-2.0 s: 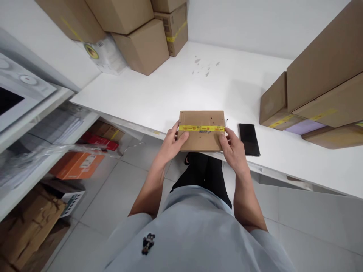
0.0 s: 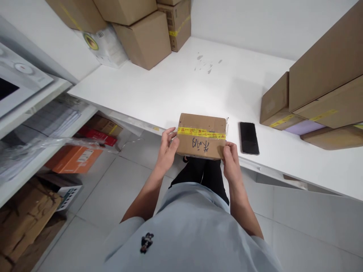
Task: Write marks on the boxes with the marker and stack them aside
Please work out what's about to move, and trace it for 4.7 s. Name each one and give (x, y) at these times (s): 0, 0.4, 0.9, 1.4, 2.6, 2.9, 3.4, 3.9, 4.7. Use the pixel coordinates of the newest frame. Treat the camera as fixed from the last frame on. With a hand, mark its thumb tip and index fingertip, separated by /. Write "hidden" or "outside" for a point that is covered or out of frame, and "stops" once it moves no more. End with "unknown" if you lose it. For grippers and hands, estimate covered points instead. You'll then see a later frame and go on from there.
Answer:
small cardboard box with black print and shipping label: (201, 136) (200, 144) (199, 150) (201, 132) (203, 125) (204, 123) stops
white marker with blue cap: (227, 126) (227, 126) (227, 126) (227, 126) (227, 126) (227, 126) (235, 132) hidden (229, 133)
left hand: (175, 139)/(174, 129) (185, 142)/(176, 133) (186, 149)/(178, 137) (188, 153)/(174, 134) (194, 144)/(190, 130) (195, 143)/(191, 127) (199, 143)/(200, 132) (203, 141)/(204, 131) (203, 141)/(204, 130)

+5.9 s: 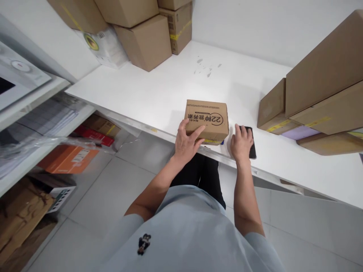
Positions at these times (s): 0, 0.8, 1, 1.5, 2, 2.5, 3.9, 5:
black smartphone: (249, 142) (248, 141) (248, 149) (206, 146) (209, 152) (211, 154) (209, 149) (209, 149)
left hand: (201, 139)/(202, 127) (207, 156)/(213, 152) (218, 159)/(224, 152) (193, 145)/(206, 143) (196, 147)/(208, 149) (198, 150)/(209, 153) (195, 142)/(208, 145) (194, 142)/(207, 144)
right hand: (232, 137)/(235, 126) (248, 150)/(262, 144) (242, 160)/(257, 146) (212, 161)/(225, 142) (216, 158)/(221, 151) (216, 161)/(223, 155) (211, 159)/(222, 148) (211, 161)/(222, 147)

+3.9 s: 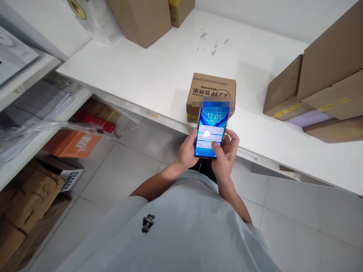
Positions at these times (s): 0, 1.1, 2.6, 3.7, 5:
small cardboard box with black print and shipping label: (211, 92) (211, 92) (211, 92) (191, 107) (297, 164)
black smartphone: (212, 131) (211, 131) (251, 128) stops
left hand: (197, 125)/(210, 129) (196, 126)/(209, 128) (194, 122)/(183, 103) (174, 105)/(168, 93) (202, 118)/(207, 103)
right hand: (213, 142)/(225, 132) (212, 144)/(224, 131) (243, 137)/(261, 131) (195, 140)/(221, 100) (287, 185)/(351, 193)

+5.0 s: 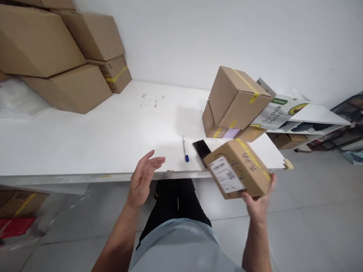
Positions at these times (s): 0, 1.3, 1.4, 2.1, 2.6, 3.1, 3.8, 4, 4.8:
small cardboard box with black print and shipping label: (237, 169) (262, 135) (256, 132) (216, 120) stops
long cardboard box with yellow tape: (237, 98) (233, 97) (223, 96) (160, 91) (160, 91) (144, 87) (142, 142) (144, 142) (134, 154)
small plain cardboard box with yellow tape: (211, 125) (204, 125) (196, 122) (156, 132) (151, 112) stops
small purple box: (231, 133) (222, 135) (215, 131) (175, 130) (159, 121) stops
flat brown cardboard box: (250, 134) (242, 136) (233, 132) (195, 127) (189, 124) stops
white Super Meal avocado carton: (278, 110) (273, 108) (262, 104) (205, 95) (202, 93) stops
right hand: (239, 190)/(272, 174) (252, 135)/(276, 129) (244, 132)/(267, 126) (204, 125)/(224, 115) (196, 130)/(197, 130) (166, 134)/(173, 112) (173, 157)/(172, 150) (187, 146)/(187, 142) (176, 175)/(177, 154)

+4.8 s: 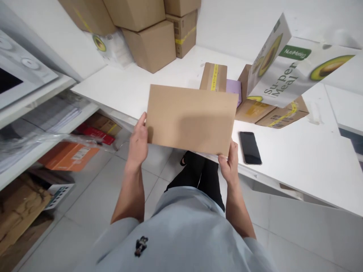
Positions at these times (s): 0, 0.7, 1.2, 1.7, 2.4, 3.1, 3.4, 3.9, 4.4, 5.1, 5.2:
long cardboard box with yellow tape: (192, 120) (200, 120) (198, 122) (200, 130) (200, 124) (200, 122) (199, 122) (192, 119) (207, 120) stops
left hand: (142, 129)/(144, 115) (165, 128)/(167, 121) (166, 140)/(166, 131) unknown
right hand: (219, 155)/(225, 136) (218, 144)/(227, 133) (221, 153)/(221, 144) (241, 154)/(238, 141) (233, 141)/(231, 125) (231, 135)/(232, 120) (229, 131)/(231, 119) (225, 140)/(236, 122) (238, 136)/(244, 125) (236, 138)/(240, 128) (236, 140)/(242, 127)

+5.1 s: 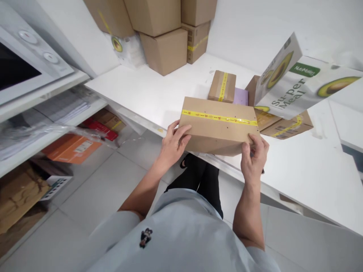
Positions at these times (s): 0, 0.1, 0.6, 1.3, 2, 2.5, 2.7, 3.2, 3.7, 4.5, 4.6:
white marker with blue cap: hidden hidden hidden (231, 133) (244, 144) (275, 153) (294, 162) (265, 119) (252, 116) stops
long cardboard box with yellow tape: (219, 125) (219, 125) (208, 123) (190, 112) (215, 118) (227, 124) (227, 124) (219, 124) (225, 122) stops
left hand: (189, 135)/(189, 126) (189, 135)/(189, 126) (185, 135)/(178, 123) (168, 121)/(159, 104) (185, 138)/(177, 120) (198, 149)/(187, 125) (204, 147)/(202, 129) (206, 143)/(211, 135) stops
right hand: (243, 144)/(249, 135) (244, 146)/(250, 134) (235, 146)/(248, 129) (234, 140)/(236, 134) (240, 140)/(241, 140) (270, 151)/(273, 145) (306, 159)/(301, 142) (244, 109)/(236, 107) (227, 111)/(222, 118) stops

